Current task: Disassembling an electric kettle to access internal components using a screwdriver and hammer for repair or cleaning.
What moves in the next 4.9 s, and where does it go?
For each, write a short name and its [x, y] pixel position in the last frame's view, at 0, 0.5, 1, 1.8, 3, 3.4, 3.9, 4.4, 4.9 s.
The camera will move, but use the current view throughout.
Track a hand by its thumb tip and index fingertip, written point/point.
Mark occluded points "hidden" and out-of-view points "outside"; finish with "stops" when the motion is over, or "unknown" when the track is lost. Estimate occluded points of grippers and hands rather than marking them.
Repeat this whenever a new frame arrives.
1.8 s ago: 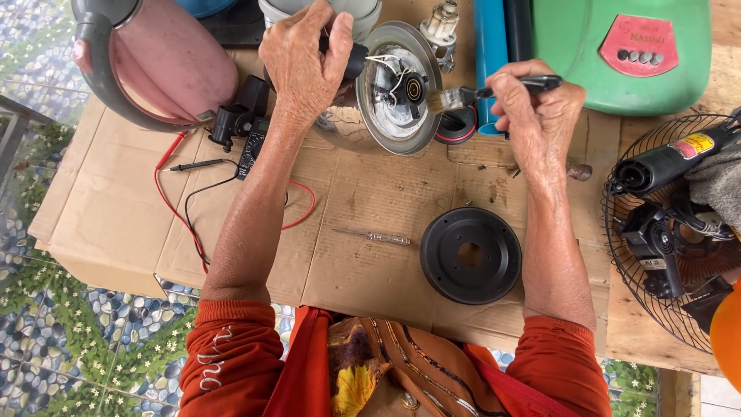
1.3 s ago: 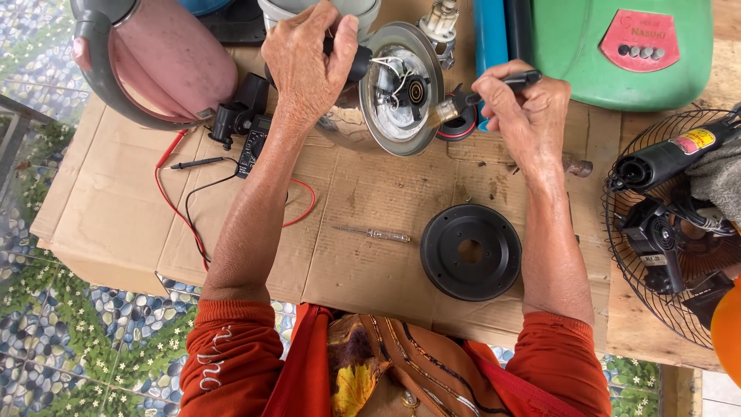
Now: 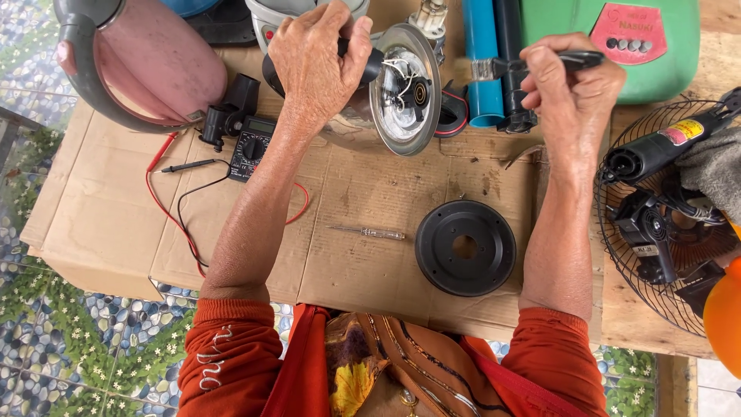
stainless steel electric kettle: [361, 95] [374, 104] [387, 107] [380, 117] [376, 91] [395, 83] [403, 85] [388, 118] [383, 115]
small black-handled paintbrush: [521, 66] [595, 143] [590, 207] [544, 203] stops
left hand: [362, 19]/[346, 35] [370, 28]/[361, 41] [364, 45]/[356, 58] [381, 67]/[366, 76] [358, 16]/[342, 23] [368, 9]/[348, 29] [355, 67]/[343, 79] [338, 111]/[326, 120] [400, 27]/[381, 46]
right hand: [534, 53]/[532, 51] [583, 142]/[586, 129] [559, 221]/[569, 206] [543, 246]/[534, 215] [566, 239]/[552, 237] [526, 233]/[505, 238] [552, 228]/[544, 226] [405, 154]/[442, 96] [427, 114]/[427, 85]

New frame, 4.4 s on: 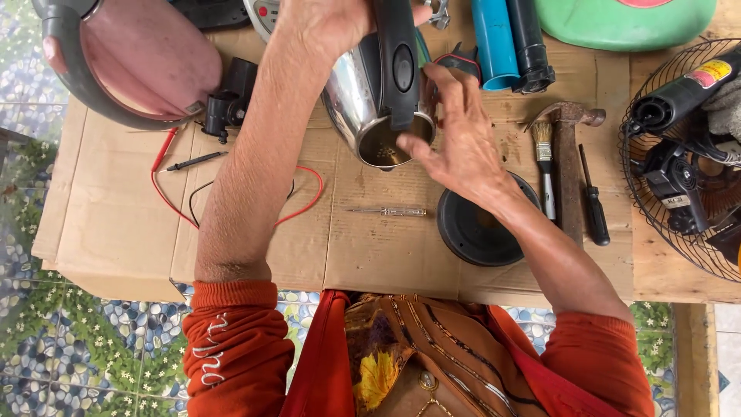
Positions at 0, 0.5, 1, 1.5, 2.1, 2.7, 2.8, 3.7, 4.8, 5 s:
stainless steel electric kettle: [376, 93] [371, 90] [371, 96] [381, 84] [369, 83] [361, 85] [362, 86] [369, 76] [360, 73] [361, 68]
black kettle lid with red ring: [460, 67] [460, 67] [460, 67] [460, 67] [460, 67] [460, 67] [460, 67] [460, 67] [440, 76] [450, 69]
left hand: [323, 91]/[312, 101] outside/[362, 13] outside/[369, 17] [400, 99]/[384, 43] [381, 91]/[336, 60] [307, 77]/[297, 58] [299, 79]/[293, 68] [361, 95]/[319, 74] [369, 94]/[322, 67] [389, 91]/[338, 66]
right hand: [397, 131]/[433, 63] [418, 85]/[416, 52] [417, 65]/[412, 46] [438, 29]/[429, 15] [516, 146]/[513, 138] [534, 187]/[539, 177] [532, 195]/[532, 185] [528, 202]/[528, 190] [454, 103]/[453, 84] [466, 81]/[470, 71]

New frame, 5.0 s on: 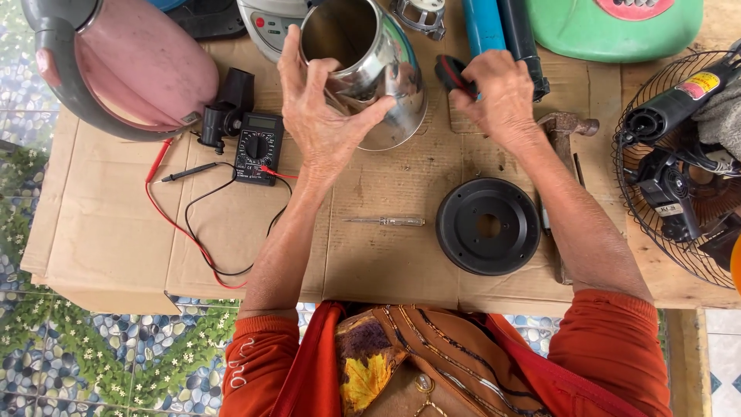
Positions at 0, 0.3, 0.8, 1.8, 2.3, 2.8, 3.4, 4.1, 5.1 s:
stainless steel electric kettle: [368, 74] [386, 67] [406, 71] [341, 64] [331, 70] [406, 50] [420, 67] [442, 74] [445, 83]
black kettle lid with red ring: [457, 78] [488, 30] [473, 5] [525, 9] [517, 13] [541, 4] [522, 1] outside [522, 10]
left hand: [395, 98]/[345, 71] [436, 89]/[379, 52] [423, 86]/[382, 30] [273, 53]/[256, 44] [233, 57]/[227, 43] [485, 68]/[441, 56] [386, 22]/outside [435, 35]/outside [469, 23]/outside
right hand: [467, 89]/[471, 79] [514, 27]/[511, 30] outside outside [568, 2]/[537, 4] outside outside outside [501, 56]/outside

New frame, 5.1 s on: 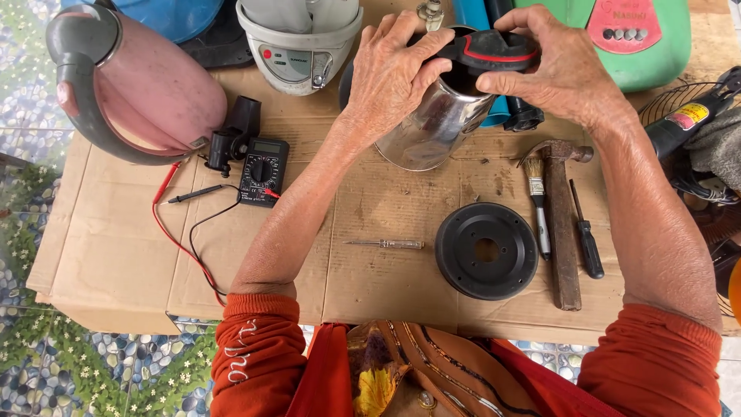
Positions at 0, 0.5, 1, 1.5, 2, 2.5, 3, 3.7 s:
stainless steel electric kettle: [431, 114] [421, 117] [412, 122] [408, 121] stops
black kettle lid with red ring: [496, 51] [483, 54] [457, 62] [447, 63] [436, 64] [421, 67] [416, 74] [418, 73]
left hand: [451, 61]/[450, 35] [417, 97]/[422, 41] [406, 102]/[403, 58] [397, 96]/[390, 50] [372, 81]/[386, 49] [368, 88]/[388, 47] [387, 90]/[383, 55] [379, 83]/[372, 49]
right hand: [481, 90]/[500, 24] [470, 109]/[477, 31] [450, 118]/[447, 46] [430, 114]/[429, 56] [417, 116]/[417, 59] [400, 114]/[402, 65] [393, 123]/[393, 69] [427, 123]/[450, 62]

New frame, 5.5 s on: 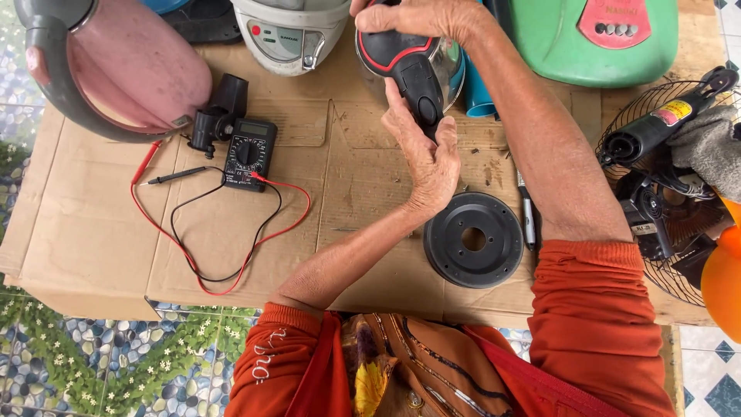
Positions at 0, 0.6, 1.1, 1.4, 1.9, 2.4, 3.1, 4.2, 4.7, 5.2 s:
stainless steel electric kettle: [411, 60] [402, 74] [406, 81] [421, 84] [426, 90] [426, 96] [416, 98] [413, 94] [405, 86] [407, 85]
black kettle lid with red ring: [394, 37] [403, 46] [414, 68] [435, 72] [426, 60] [424, 67] [403, 70] [389, 62] [363, 55] [359, 62]
left hand: [443, 125]/[392, 81] [478, 156]/[441, 101] [404, 114]/[412, 79] [434, 69]/[437, 16] [442, 90]/[430, 16] [446, 102]/[428, 28] [435, 122]/[400, 30] [437, 73]/[424, 32] [406, 62]/[392, 22] [402, 71]/[391, 29]
right hand: [360, 26]/[355, 13] [401, 112]/outside [432, 135]/[418, 13] [453, 137]/[465, 19] [467, 114]/[480, 82] [468, 117]/[476, 86] [463, 110]/[473, 74] [444, 96]/[453, 41] [417, 173]/[411, 170] [407, 172]/[415, 174]

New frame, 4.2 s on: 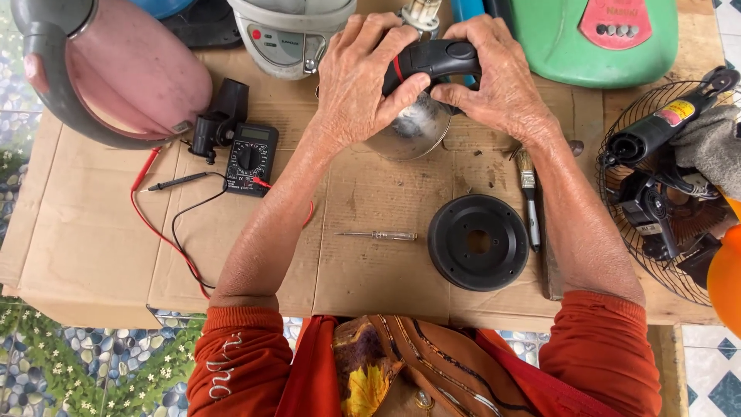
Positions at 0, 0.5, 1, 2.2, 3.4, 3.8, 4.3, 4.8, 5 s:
stainless steel electric kettle: [408, 98] [399, 92] [401, 91] [395, 102] [375, 98] [376, 107] [369, 107] [382, 107] [385, 108]
black kettle lid with red ring: [382, 67] [355, 63] [351, 70] [371, 115] [348, 105] [341, 111] [334, 119] [359, 126] [362, 127]
left hand: [430, 78]/[415, 37] [398, 68]/[383, 29] [395, 77]/[382, 35] [395, 158]/[376, 83] [355, 147]/[342, 135] [354, 149]/[311, 124] [391, 156]/[348, 73] [412, 152]/[375, 70] [414, 150]/[375, 70]
right hand: [439, 99]/[446, 44] [415, 176]/[408, 173] [405, 175]/[413, 176] [424, 55]/[429, 46] [403, 55]/[407, 55] [402, 69]/[406, 70] [391, 67]/[398, 66] [408, 70]/[416, 65] [419, 64]/[422, 62]

